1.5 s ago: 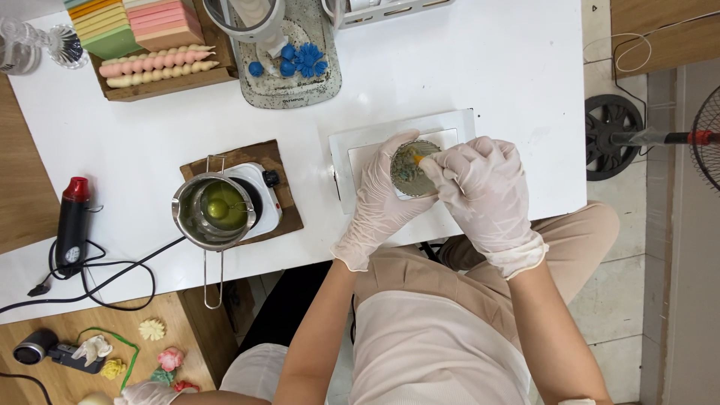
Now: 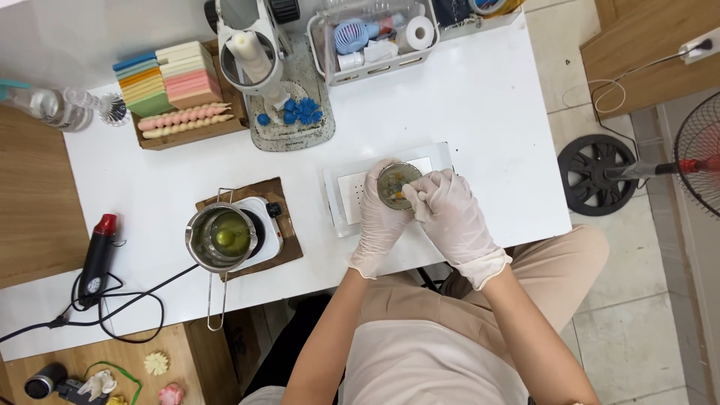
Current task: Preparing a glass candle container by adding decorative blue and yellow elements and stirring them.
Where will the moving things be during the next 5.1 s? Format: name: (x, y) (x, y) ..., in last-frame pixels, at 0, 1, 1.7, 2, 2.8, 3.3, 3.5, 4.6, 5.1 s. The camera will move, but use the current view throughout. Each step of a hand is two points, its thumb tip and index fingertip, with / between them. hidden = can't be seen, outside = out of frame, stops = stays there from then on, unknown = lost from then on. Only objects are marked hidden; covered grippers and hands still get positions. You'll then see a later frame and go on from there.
ribbed glass candle jar: (398, 187) (388, 180) (385, 180) (381, 184) (389, 193) (389, 190) stops
small yellow-handled stirring tool: (402, 196) (401, 191) hidden hidden (391, 187) (389, 185) (394, 188) stops
left hand: (425, 199)/(390, 163) (410, 186)/(373, 160) (413, 196)/(375, 149) (413, 199)/(354, 155) (415, 208)/(388, 165) (419, 210)/(388, 164) (417, 210)/(386, 163) (417, 205)/(385, 162) (416, 204)/(384, 162)
right hand: (407, 193)/(417, 195) (408, 214)/(410, 197) (415, 185)/(416, 189) (415, 190)/(416, 194) (413, 182)/(417, 182) (411, 195)/(411, 197) (406, 198)/(411, 201) (411, 195)/(410, 195) (419, 199)/(412, 190)

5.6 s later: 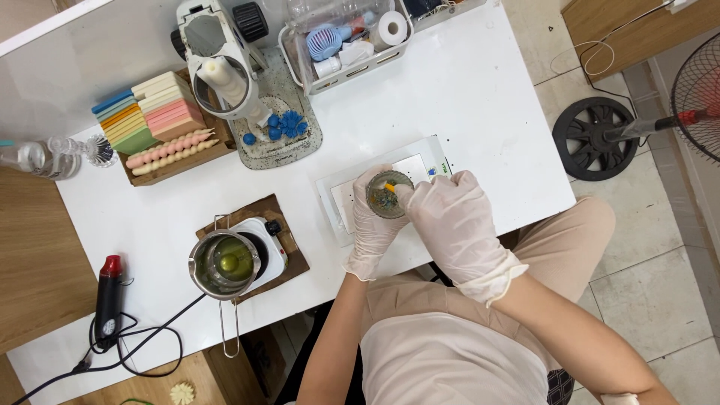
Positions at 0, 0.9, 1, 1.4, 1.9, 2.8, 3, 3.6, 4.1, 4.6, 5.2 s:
left hand: (423, 206)/(381, 169) (422, 207)/(382, 171) (421, 208)/(382, 169) (421, 209)/(380, 171) (421, 209)/(383, 171) (422, 210)/(382, 170) (419, 210)/(383, 171) (401, 223)/(370, 159) (414, 216)/(375, 171) (407, 204)/(374, 170) (403, 199)/(366, 168)
right hand: (427, 200)/(420, 196) (422, 199)/(419, 199) (412, 199)/(414, 197) (413, 195)/(407, 189) (414, 197)/(407, 190) (416, 202)/(407, 196) (408, 206)/(404, 205) (412, 198)/(406, 188) (398, 205)/(410, 212) (403, 197)/(413, 208) (390, 199)/(402, 204)

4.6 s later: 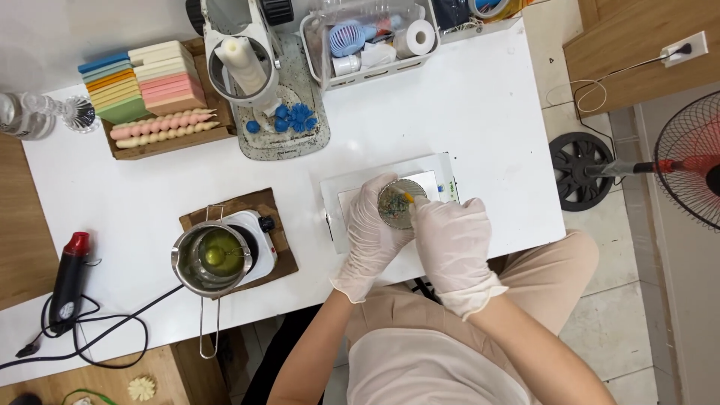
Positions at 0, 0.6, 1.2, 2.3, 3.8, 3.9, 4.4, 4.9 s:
ribbed glass candle jar: (402, 204) (396, 199) (392, 196) (382, 194) (378, 177) (378, 178) (381, 177) (375, 176)
small yellow-handled stirring tool: (409, 198) (399, 199) (404, 195) (394, 191) (393, 177) (389, 180) (394, 186) hidden
left hand: (419, 214)/(392, 175) (416, 208)/(383, 172) (412, 205)/(382, 173) (406, 198)/(377, 173) (409, 191)/(369, 162) stops
right hand: (418, 206)/(426, 219) (405, 208)/(416, 214) (406, 203)/(413, 206) (402, 199)/(408, 203) (399, 182)/(405, 190) (403, 182)/(405, 189) (396, 187)/(404, 192) (403, 188)/(403, 193)

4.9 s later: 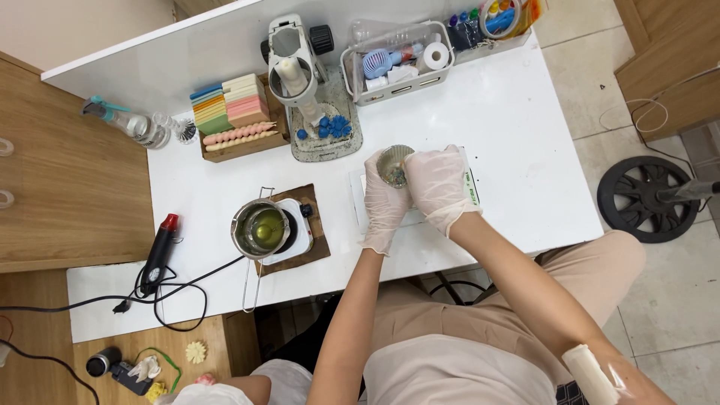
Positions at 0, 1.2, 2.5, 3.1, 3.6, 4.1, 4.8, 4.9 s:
ribbed glass candle jar: (396, 166) (395, 166) (395, 177) (382, 175) (382, 175) (392, 169) (385, 170) (386, 171)
left hand: (421, 173)/(388, 151) (418, 172)/(389, 153) (419, 187)/(388, 163) (364, 231)/(332, 205) (417, 335)/(309, 183) (407, 177)/(356, 145) (411, 191)/(378, 146) (412, 193)/(376, 146)
right hand: (416, 170)/(417, 175) (401, 168)/(410, 172) (409, 177)/(416, 183) (402, 177)/(409, 180) (400, 169)/(407, 173) (402, 178)/(404, 167) (404, 180)/(413, 180) (409, 179)/(415, 178)

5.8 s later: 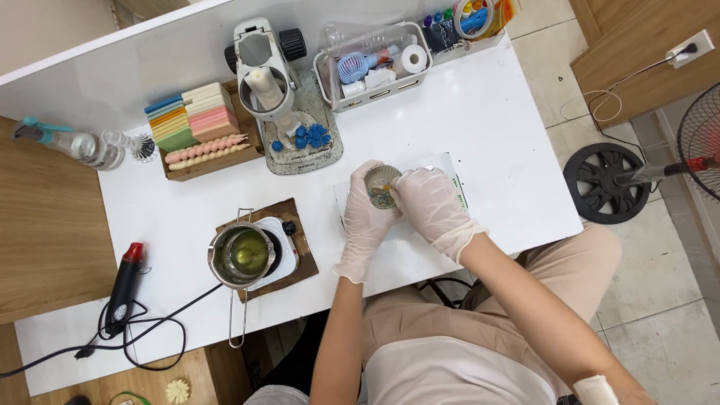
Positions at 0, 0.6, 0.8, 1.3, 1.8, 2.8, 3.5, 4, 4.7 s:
left hand: (407, 196)/(375, 162) (407, 203)/(368, 158) (411, 200)/(375, 162) (406, 210)/(386, 167) (413, 213)/(374, 157) (410, 213)/(389, 171) (409, 212)/(385, 172) (419, 210)/(383, 170) (421, 204)/(378, 172)
right hand: (398, 190)/(407, 192) (406, 189)/(408, 188) (401, 187)/(401, 184) (401, 184)/(401, 179) (398, 186)/(400, 184) (408, 188)/(412, 185) (416, 190)/(419, 191) (419, 194)/(425, 194) (416, 200)/(423, 201)

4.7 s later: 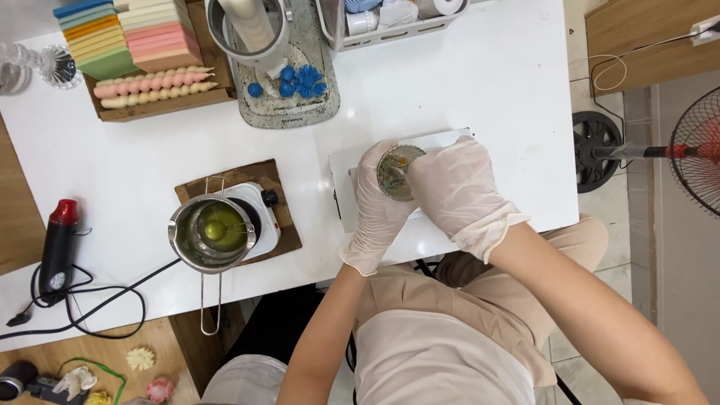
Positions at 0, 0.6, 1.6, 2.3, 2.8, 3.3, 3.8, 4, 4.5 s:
ribbed glass candle jar: (402, 172) (399, 169) (411, 185) (411, 175) (413, 176) stops
small yellow-handled stirring tool: (406, 170) (397, 171) (421, 191) (421, 186) (418, 187) (421, 186) (424, 186) (423, 184) hidden
left hand: (432, 187)/(389, 146) (428, 174)/(386, 145) (443, 202)/(397, 141) (442, 193)/(389, 142) (436, 187)/(382, 149) (448, 197)/(395, 146) (445, 196)/(403, 150) stops
right hand: (429, 183)/(437, 186) (416, 178)/(422, 185) (434, 190)/(447, 193) (437, 191)/(446, 194) (424, 190)/(442, 197) (438, 174)/(447, 179) (453, 180)/(460, 184) (455, 183)/(462, 186) (451, 179)/(459, 182)

